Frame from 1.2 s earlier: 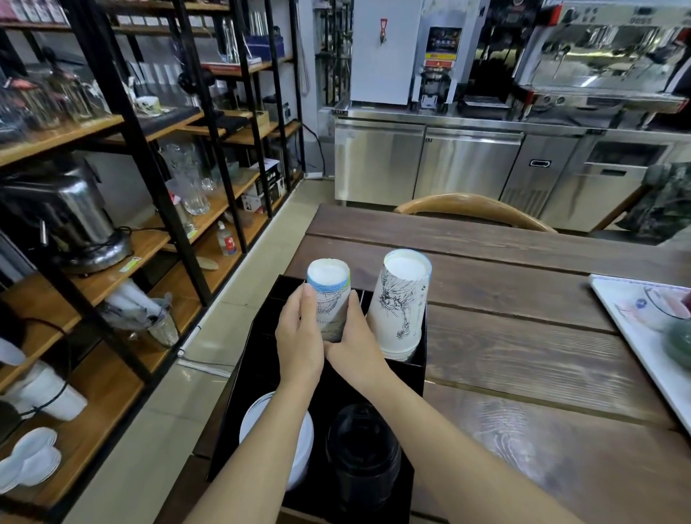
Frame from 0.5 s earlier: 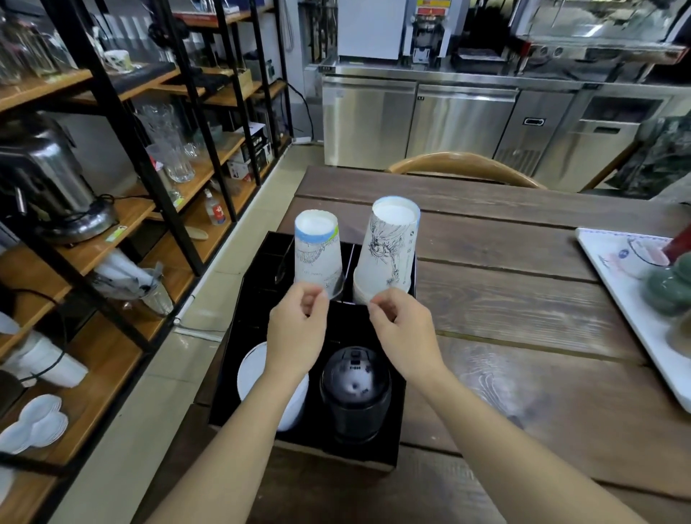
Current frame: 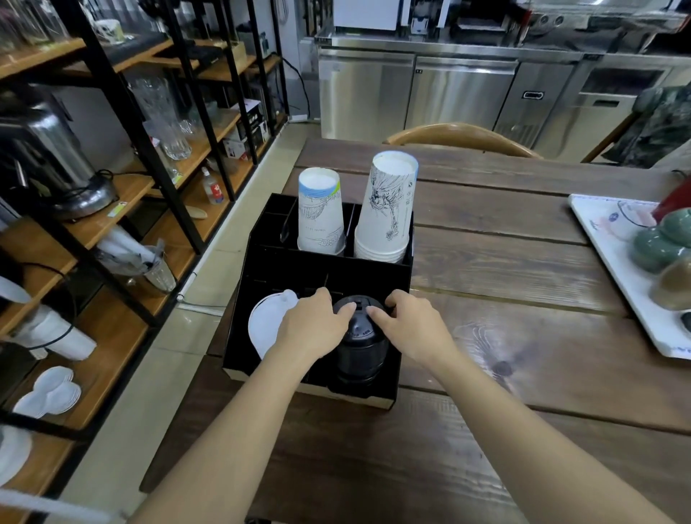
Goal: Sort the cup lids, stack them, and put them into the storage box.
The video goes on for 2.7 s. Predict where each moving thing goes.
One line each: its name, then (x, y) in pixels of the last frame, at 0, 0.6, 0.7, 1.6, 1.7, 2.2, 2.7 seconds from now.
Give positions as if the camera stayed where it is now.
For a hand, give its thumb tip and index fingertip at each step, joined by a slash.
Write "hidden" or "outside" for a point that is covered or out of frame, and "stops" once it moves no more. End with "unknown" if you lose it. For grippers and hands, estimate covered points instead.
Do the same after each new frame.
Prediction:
stack of black cup lids: (361, 335) (359, 343) (359, 339) (353, 357) stops
left hand: (351, 301)/(327, 302) (353, 325)/(337, 325) (350, 320)/(337, 325) (246, 304)/(235, 296) (251, 312)/(240, 304) (257, 317)/(257, 305) (263, 314)/(261, 308)
right hand: (368, 302)/(386, 309) (372, 325)/(380, 331) (371, 320)/(379, 330) (306, 296)/(311, 286) (297, 300)/(305, 293) (298, 308)/(310, 307) (298, 310)/(312, 305)

